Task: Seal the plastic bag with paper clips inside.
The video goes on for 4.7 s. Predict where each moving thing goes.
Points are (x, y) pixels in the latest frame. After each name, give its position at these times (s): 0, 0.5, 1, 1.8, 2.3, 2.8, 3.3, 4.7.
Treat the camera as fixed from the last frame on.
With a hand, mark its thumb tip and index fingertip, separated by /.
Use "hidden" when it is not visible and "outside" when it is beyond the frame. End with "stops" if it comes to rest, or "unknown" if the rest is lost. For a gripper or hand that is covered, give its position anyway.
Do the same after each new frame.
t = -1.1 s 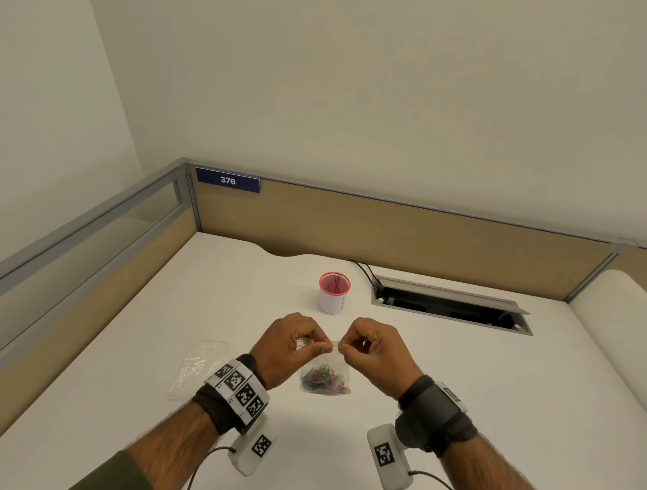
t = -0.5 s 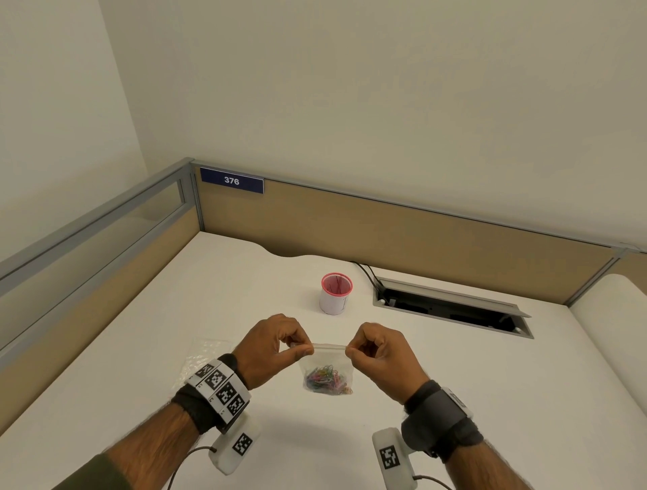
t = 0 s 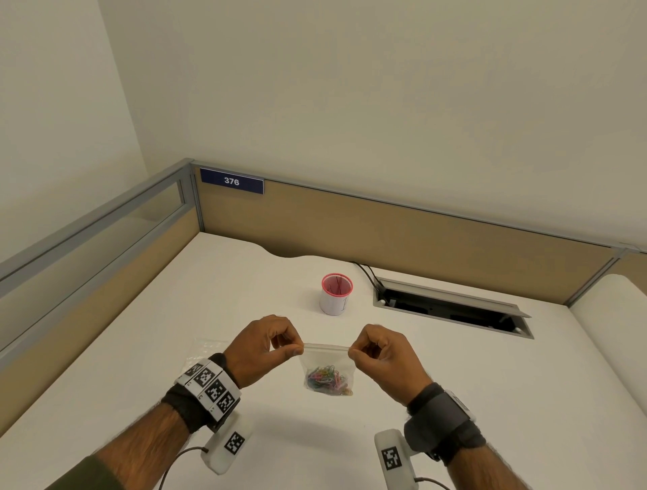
small clear plastic bag of colorful paper clips: (329, 371) (341, 361) (337, 368) (331, 370) (337, 375) (336, 375) stops
left hand: (301, 348)/(298, 349) (316, 348)/(315, 339) (336, 348)/(335, 344) (333, 346)/(334, 343) (335, 350)/(332, 349) (318, 349)/(313, 352) (310, 353)/(302, 355) (325, 352)/(324, 353)
right hand: (353, 352)/(356, 357) (355, 340)/(354, 341) (348, 342)/(349, 345) (345, 345)/(347, 349) (346, 348)/(350, 353) (353, 350)/(356, 356) stops

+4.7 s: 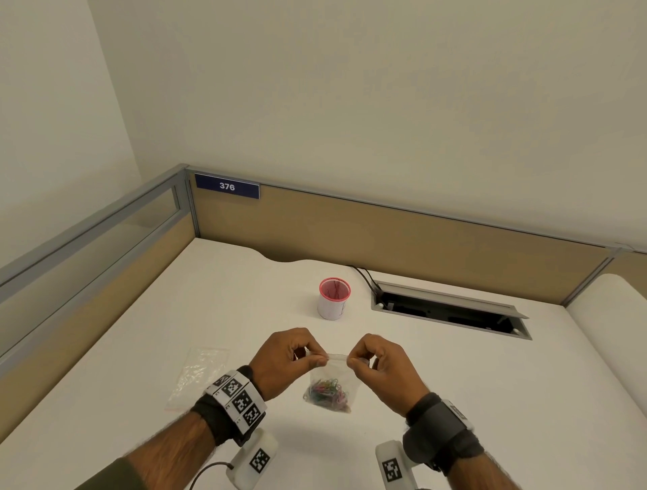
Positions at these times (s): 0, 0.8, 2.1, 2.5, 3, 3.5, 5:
small clear plastic bag of colorful paper clips: (332, 385) (339, 384) (327, 370) (329, 370) (337, 380) (329, 381) (342, 343)
left hand: (324, 360)/(323, 361) (334, 364)/(334, 362) (321, 350)/(318, 349) (320, 352)/(318, 350) (343, 355)/(339, 354) (331, 359)/(325, 359) (324, 332)/(323, 331)
right hand: (353, 361)/(354, 366) (348, 362)/(348, 364) (347, 349)/(351, 350) (346, 351)/(350, 352) (347, 353)/(349, 356) (343, 357)/(346, 363) (366, 341)/(369, 342)

